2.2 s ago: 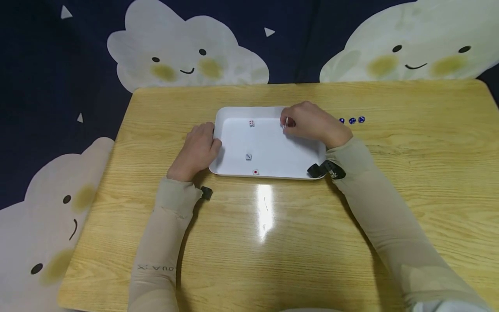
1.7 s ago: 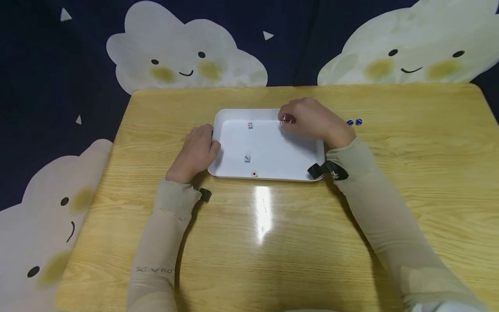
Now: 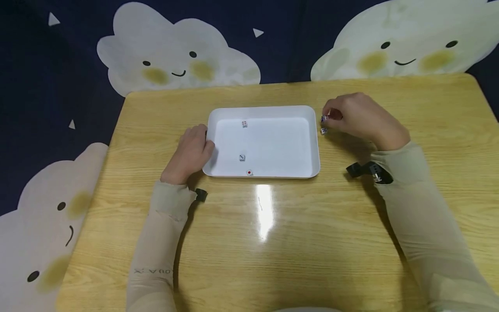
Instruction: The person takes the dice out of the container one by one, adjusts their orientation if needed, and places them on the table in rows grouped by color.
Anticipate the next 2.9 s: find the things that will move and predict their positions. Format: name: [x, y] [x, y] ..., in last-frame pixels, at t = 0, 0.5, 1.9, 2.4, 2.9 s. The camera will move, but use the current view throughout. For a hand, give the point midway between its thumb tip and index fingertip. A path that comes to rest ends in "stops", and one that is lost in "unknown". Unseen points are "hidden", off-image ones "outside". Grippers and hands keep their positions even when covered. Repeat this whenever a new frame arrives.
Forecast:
small white die: [324, 120] [329, 123] [330, 129] hidden hidden
right hand: [327, 121] [331, 123] [330, 127] [307, 118] [273, 135]

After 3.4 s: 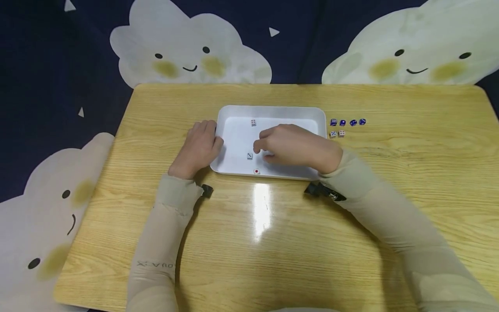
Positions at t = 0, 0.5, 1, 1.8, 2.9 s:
small white die with red dot: [257, 172] [257, 172] [257, 171] [260, 164] [280, 148]
right hand: [264, 157] [256, 172] [256, 175] [264, 168] [280, 151]

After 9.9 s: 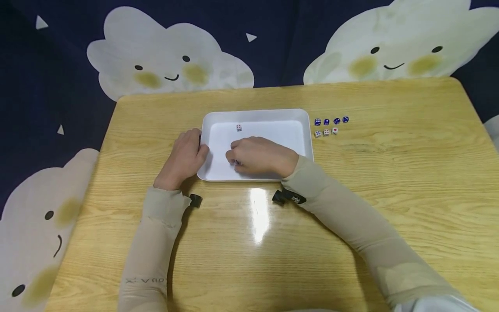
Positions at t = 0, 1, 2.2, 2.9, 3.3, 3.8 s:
small white die: [235, 162] [245, 150] [281, 140] [300, 135] [312, 128] [329, 122]
right hand: [239, 166] [246, 153] [283, 145] [303, 139] [315, 131] [331, 123]

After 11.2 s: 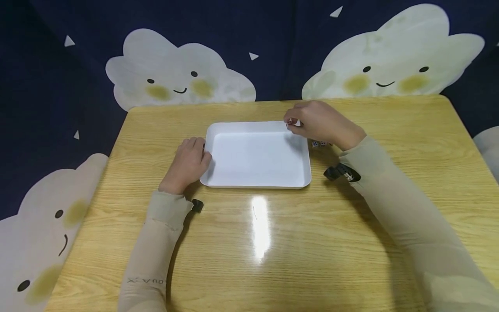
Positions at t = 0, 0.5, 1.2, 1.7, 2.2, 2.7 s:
small white die: [288, 125] [305, 126] [326, 130] [330, 131] [342, 133] [346, 136]
right hand: [290, 126] [307, 129] [328, 131] [333, 133] [344, 133] [345, 138]

